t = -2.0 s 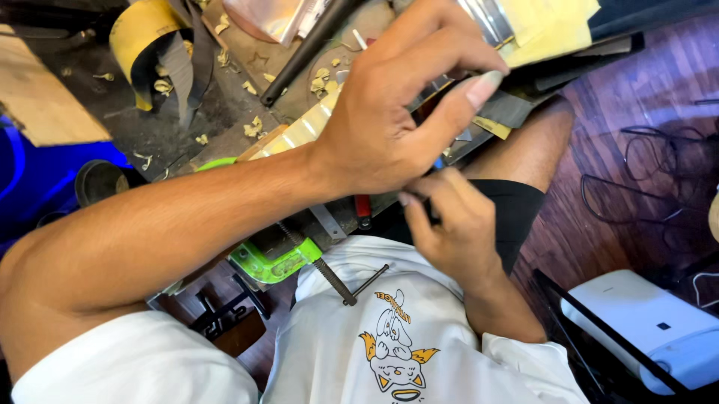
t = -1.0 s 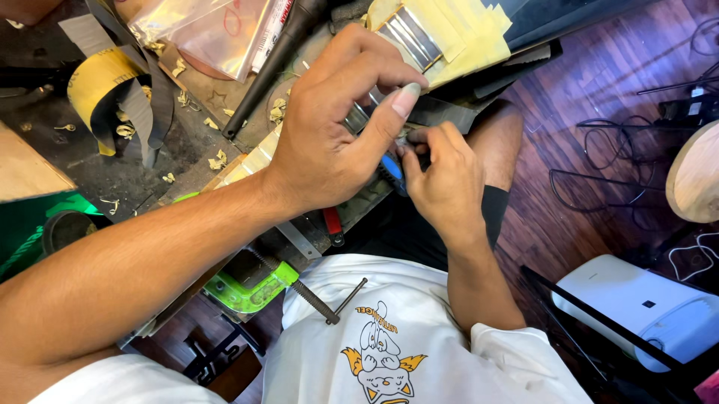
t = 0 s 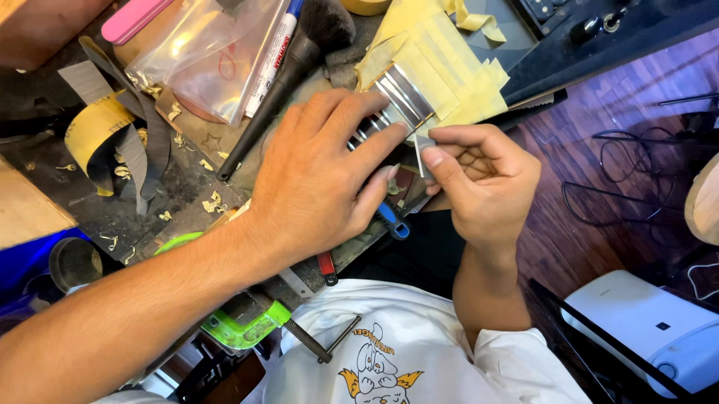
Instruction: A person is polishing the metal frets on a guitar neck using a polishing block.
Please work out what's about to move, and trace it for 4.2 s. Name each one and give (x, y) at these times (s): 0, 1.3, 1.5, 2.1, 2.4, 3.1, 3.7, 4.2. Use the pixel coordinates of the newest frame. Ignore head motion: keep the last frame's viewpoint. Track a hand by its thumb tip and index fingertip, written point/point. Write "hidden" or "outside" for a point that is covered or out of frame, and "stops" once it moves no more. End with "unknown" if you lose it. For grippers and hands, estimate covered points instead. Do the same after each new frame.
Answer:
left hand: (388, 172)/(398, 129) (384, 170)/(401, 131) (384, 167)/(405, 130) (383, 168)/(404, 131) (386, 166)/(405, 131) (391, 164)/(400, 128) (384, 171)/(404, 131) (394, 157)/(411, 130)
right hand: (425, 148)/(434, 135) (427, 140)/(431, 136) (425, 139)/(430, 136) (427, 139)/(433, 135) (425, 138)/(431, 135) (431, 139)/(434, 135) (422, 141)/(425, 133) (421, 143)/(420, 132)

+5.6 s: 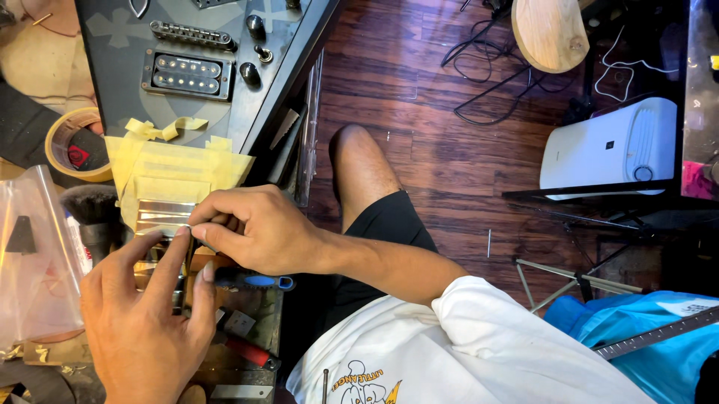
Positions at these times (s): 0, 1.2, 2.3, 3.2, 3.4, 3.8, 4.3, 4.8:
small metal razor blade: hidden hidden hidden (214, 232) (219, 230) (254, 235) (285, 227) (309, 193)
small scrap of masking tape: hidden hidden hidden (162, 223) (151, 225) outside (186, 293) hidden
left hand: (200, 265)/(186, 233) (190, 266)/(177, 236) (187, 256)/(168, 233) (159, 234)/(154, 225) (132, 221)/(126, 222) outside (191, 301)/(180, 277) (227, 296)/(209, 315)
right hand: (196, 229)/(191, 229) (185, 229)/(179, 231) (170, 229)/(171, 231) (206, 225)/(207, 225) (212, 220)/(212, 222) (248, 229)/(246, 227) (280, 222)/(279, 221) (304, 190)/(303, 185)

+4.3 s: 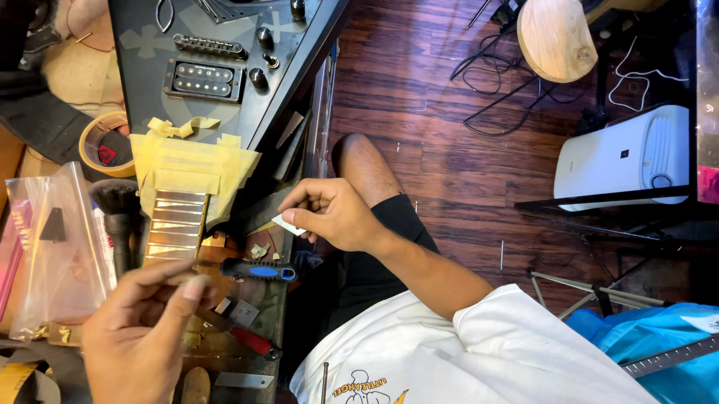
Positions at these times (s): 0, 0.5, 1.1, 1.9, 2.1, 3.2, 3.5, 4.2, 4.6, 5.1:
small metal razor blade: (289, 223) (313, 193) (285, 222) (272, 235) (273, 236) (273, 236) (273, 236) hidden hidden hidden
left hand: (198, 283)/(189, 262) (230, 280)/(213, 297) (185, 277)/(197, 253) (135, 264)/(138, 250) (124, 266)/(134, 245) (166, 263)/(156, 256) (167, 260)/(158, 254) (174, 258)/(160, 253) (178, 257)/(160, 254) (187, 265)/(177, 264)
right hand: (282, 215)/(282, 214) (307, 187)/(306, 183) (282, 226)/(276, 216) (268, 232)/(262, 228) (257, 223)/(252, 223) (139, 229)/(168, 195) (146, 226)/(163, 191) (224, 229)/(191, 188) (234, 224)/(212, 193) (224, 223)/(217, 194)

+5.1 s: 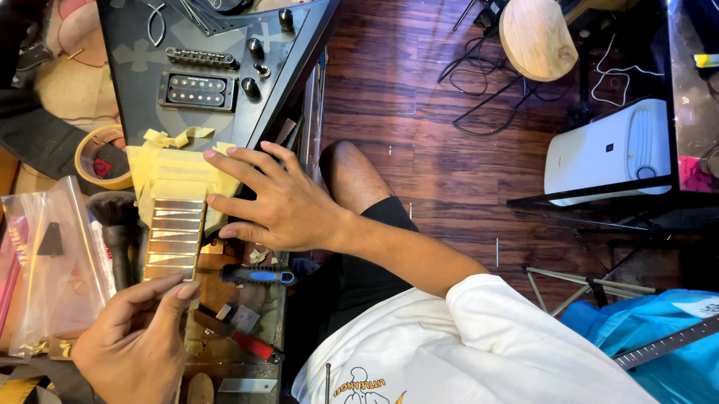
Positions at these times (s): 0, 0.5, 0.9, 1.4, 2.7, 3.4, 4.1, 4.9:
left hand: (185, 275)/(175, 274) (188, 285)/(177, 286) (182, 280)/(186, 294) (178, 283)/(188, 296) (187, 288)/(191, 270) (182, 288)/(196, 274) (182, 290)/(205, 276) (172, 294)/(196, 282)
right hand: (221, 231)/(212, 203) (224, 235)/(212, 206) (205, 293)/(183, 278) (190, 307)/(182, 287) (199, 257)/(203, 261) (193, 275)/(186, 271) (183, 284)/(194, 268) (177, 301)/(175, 268)

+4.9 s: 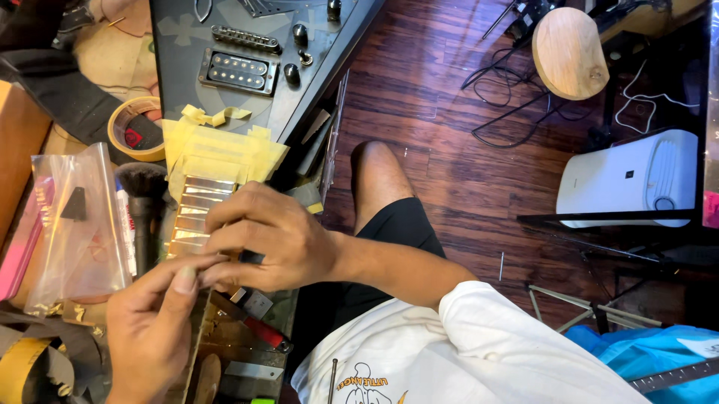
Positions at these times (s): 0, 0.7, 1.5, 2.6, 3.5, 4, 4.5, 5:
left hand: (193, 271)/(216, 262) (92, 249)/(97, 249) (233, 250)/(197, 212) (231, 242)/(193, 208) (127, 243)/(138, 226) (146, 256)/(143, 245) (155, 288)/(173, 284) (151, 289)/(170, 281)
right hand: (204, 279)/(205, 246) (412, 110)/(308, 75) (460, 250)/(432, 264) (439, 227)/(419, 245) unknown

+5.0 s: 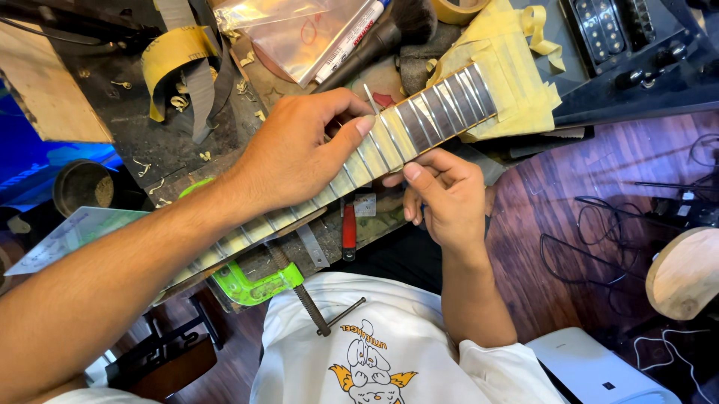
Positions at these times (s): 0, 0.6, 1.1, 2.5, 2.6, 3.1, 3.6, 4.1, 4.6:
gray sandpaper strip with yellow backing: (483, 164) (483, 164) (483, 164) hidden hidden hidden (486, 160) (498, 240) (515, 163)
left hand: (367, 121)/(373, 129) (364, 114)/(364, 134) (364, 95)/(347, 131) (361, 105)/(358, 123) (360, 105)/(356, 125) (355, 106)/(354, 114) (367, 123)/(369, 101) (487, 248)/(484, 239) (473, 172)/(458, 185)
right hand: (409, 164)/(401, 174) (410, 166)/(406, 178) (412, 183)/(411, 184) (428, 162)/(437, 140) (430, 160)/(436, 143) (455, 168)/(449, 161) (502, 210)/(503, 199) (511, 256)/(518, 243) (587, 248)/(618, 229)

